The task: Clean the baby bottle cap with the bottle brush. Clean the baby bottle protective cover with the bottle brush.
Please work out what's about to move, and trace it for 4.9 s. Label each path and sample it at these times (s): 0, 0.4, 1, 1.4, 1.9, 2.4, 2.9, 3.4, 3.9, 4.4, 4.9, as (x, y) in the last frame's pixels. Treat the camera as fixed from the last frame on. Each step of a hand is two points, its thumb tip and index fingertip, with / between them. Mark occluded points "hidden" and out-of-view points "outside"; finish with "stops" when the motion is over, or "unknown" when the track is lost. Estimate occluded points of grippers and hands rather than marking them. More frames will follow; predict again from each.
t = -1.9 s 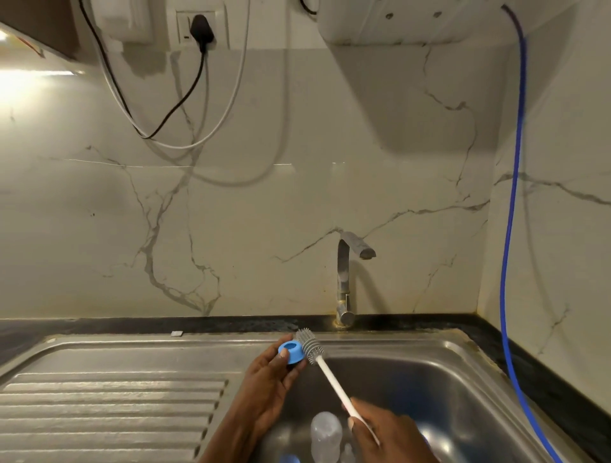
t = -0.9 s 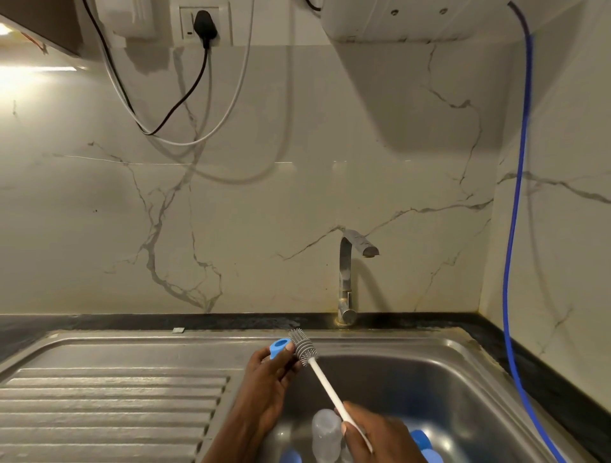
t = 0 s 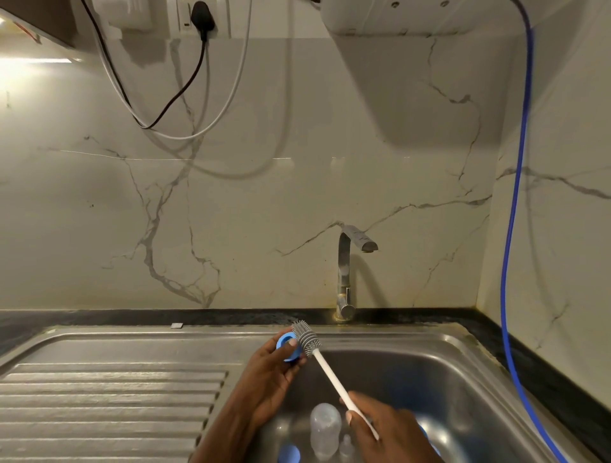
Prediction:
white and grey bottle brush: (345, 396) (349, 394) (343, 384) (343, 384) (350, 383) (413, 371) (413, 379) (413, 383) (412, 382) (415, 381) (424, 378)
light blue bottle cap ring: (287, 347) (293, 348) (299, 346) (300, 346) (296, 343) (309, 362) (351, 382) (366, 422) (362, 442) (363, 444) (365, 449)
left hand: (297, 348)/(301, 335) (303, 356)/(295, 342) (287, 336)/(302, 339) (288, 335)/(304, 340) (287, 335)/(301, 335) (322, 363)/(324, 350) (362, 381)/(360, 365) (375, 426)/(373, 405) (375, 443)/(371, 420) (379, 444)/(372, 418) (391, 408)/(403, 395)
right hand: (345, 386)/(342, 372) (351, 399)/(342, 387) (353, 391)/(347, 362) (351, 388)/(345, 358) (351, 399)/(342, 379) (418, 381)/(409, 385) (417, 384)/(409, 383) (414, 384)/(406, 379) (412, 384)/(406, 375) (415, 382)/(410, 378) (424, 379)/(419, 374)

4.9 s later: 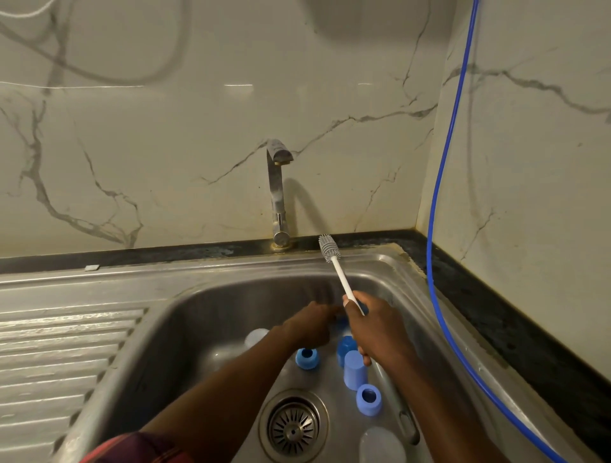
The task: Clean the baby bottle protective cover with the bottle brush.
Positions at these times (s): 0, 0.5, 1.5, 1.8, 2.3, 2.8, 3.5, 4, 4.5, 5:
white and grey bottle brush: (350, 294) (348, 294) (259, 330) (243, 335) (247, 337) (231, 334) (235, 332) (219, 341) (244, 337) (247, 340)
blue dome bottle cover: (346, 347) (346, 346) (182, 282) (182, 284) (197, 288) (178, 271) (182, 269) (160, 270) (194, 294) (201, 295)
left hand: (325, 325)/(338, 313) (337, 354)/(340, 344) (194, 276)/(198, 274) (194, 279)/(199, 275) (201, 285)/(216, 287) (186, 277)/(211, 272) (189, 278)/(208, 277) (175, 264)/(211, 268) (197, 271)/(219, 284) (203, 286)/(219, 274)
right hand: (349, 295)/(347, 291) (347, 295)/(341, 296) (258, 327)/(256, 318) (240, 337)/(221, 342) (245, 326)/(237, 350) (232, 336)/(211, 343) (236, 336)/(218, 343) (226, 337)/(196, 359) (252, 340)/(238, 354) (251, 345)/(248, 355)

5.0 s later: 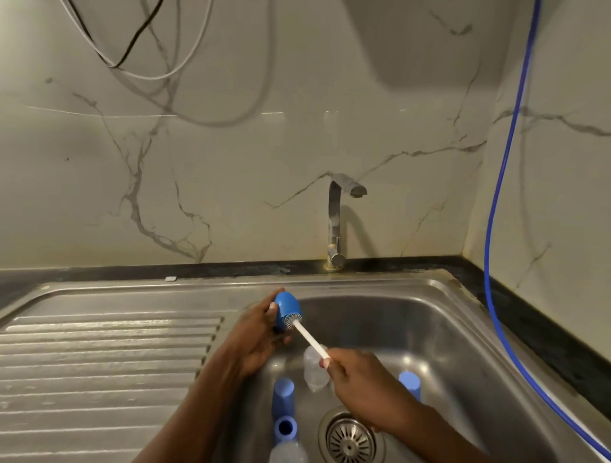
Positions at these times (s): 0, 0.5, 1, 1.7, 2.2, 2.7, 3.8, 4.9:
white and grey bottle brush: (322, 352) (306, 350) (310, 350) (320, 346) (319, 346) (328, 360) (318, 342) (335, 321)
blue dome bottle cover: (286, 308) (277, 297) (285, 302) (280, 301) (281, 302) (261, 303) (268, 304) (300, 305)
left hand: (275, 301)/(286, 290) (268, 285)/(290, 295) (273, 293)/(282, 297) (277, 299)/(277, 288) (274, 289)/(276, 293) (259, 297)/(263, 296) (259, 294)/(271, 292) (296, 291)/(301, 287)
right hand: (327, 356)/(322, 366) (302, 351)/(287, 368) (313, 344)/(304, 355) (323, 344)/(304, 360) (324, 351)/(308, 361) (325, 367)/(322, 377) (321, 346)/(328, 364) (338, 329)/(327, 304)

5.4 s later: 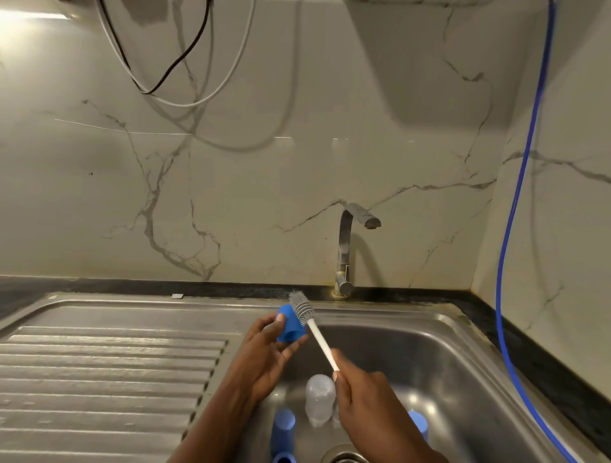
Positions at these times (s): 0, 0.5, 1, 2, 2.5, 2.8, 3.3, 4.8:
white and grey bottle brush: (330, 358) (331, 367) (337, 358) (325, 371) (335, 363) (326, 362) (336, 363) (332, 369)
blue dome bottle cover: (290, 324) (285, 325) (303, 333) (280, 325) (293, 326) (287, 320) (293, 324) (286, 324)
left hand: (285, 319)/(288, 316) (279, 321)/(283, 319) (304, 323)/(303, 319) (275, 317)/(284, 318) (295, 322)/(298, 323) (283, 314)/(292, 314) (295, 319)/(300, 322) (279, 314)/(291, 317)
right hand: (335, 365)/(326, 335) (334, 369)/(325, 336) (340, 365)/(330, 332) (326, 375)/(320, 339) (338, 367)/(332, 334) (329, 369)/(323, 336) (338, 370)/(329, 338) (334, 372)/(326, 339)

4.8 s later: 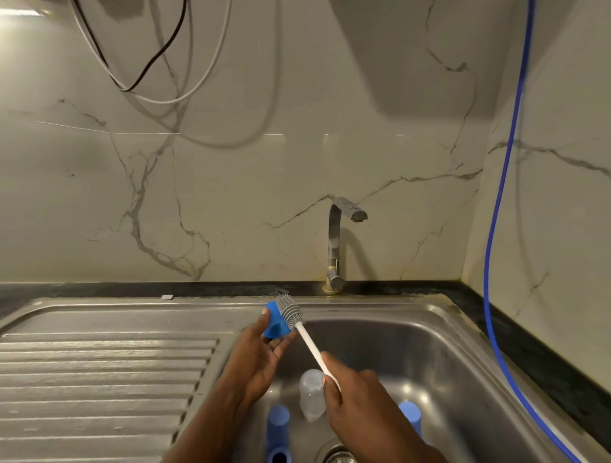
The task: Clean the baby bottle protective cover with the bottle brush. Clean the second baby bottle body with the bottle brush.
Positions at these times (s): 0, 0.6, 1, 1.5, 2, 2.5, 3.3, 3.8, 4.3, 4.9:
white and grey bottle brush: (322, 364) (346, 358) (331, 355) (407, 341) (405, 342) (406, 346) (408, 347) (373, 355) (364, 360) (325, 365)
blue dome bottle cover: (276, 321) (289, 327) (287, 326) (335, 360) (382, 385) (391, 391) (390, 401) stops
clear baby bottle body: hidden hidden outside outside outside outside outside outside (307, 431) (224, 330)
left hand: (269, 311)/(281, 314) (293, 336)/(290, 313) (293, 339)/(289, 311) (337, 369)/(331, 342) (381, 396)/(382, 365) (387, 398)/(389, 379) (371, 378)/(371, 349) outside (304, 428)/(300, 394) (221, 312)/(219, 319)
right hand: (323, 367)/(315, 335) (345, 364)/(334, 353) (334, 356)/(319, 341) (406, 347)/(399, 348) (402, 347)/(398, 345) (401, 347)/(398, 344) (399, 349)/(399, 348) (373, 364)/(374, 361) (370, 369)/(360, 361) (331, 376)/(332, 389)

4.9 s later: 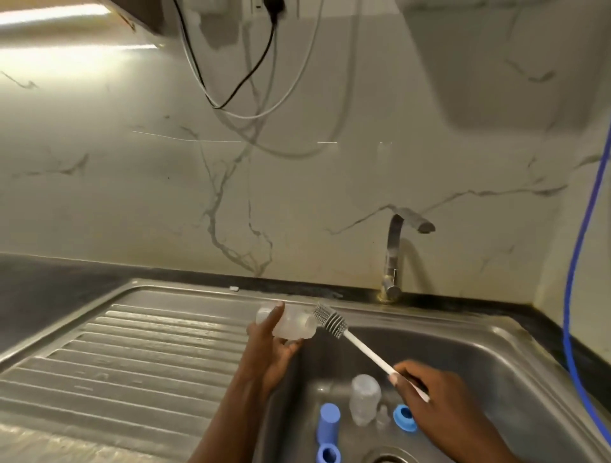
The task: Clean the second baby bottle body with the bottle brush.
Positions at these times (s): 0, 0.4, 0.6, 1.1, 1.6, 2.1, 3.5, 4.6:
white and grey bottle brush: (386, 367) (389, 373) (383, 379) (373, 377) (383, 374) (376, 376) (377, 379) (370, 400)
clear baby bottle body: (287, 322) (287, 319) (298, 318) (316, 318) (325, 319) (312, 322) (336, 336) (306, 329)
left hand: (287, 305)/(282, 312) (283, 306)/(279, 309) (294, 311)/(285, 310) (317, 325)/(311, 316) (316, 320)/(325, 327) (318, 324)/(321, 325) (334, 323)/(331, 325) (319, 321)/(315, 318)
right hand: (390, 379)/(393, 390) (389, 380)/(392, 395) (385, 384)/(388, 393) (379, 386)/(362, 380) (394, 385)/(384, 381) (382, 380)/(384, 388) (385, 384)/(374, 371) (370, 408)/(378, 398)

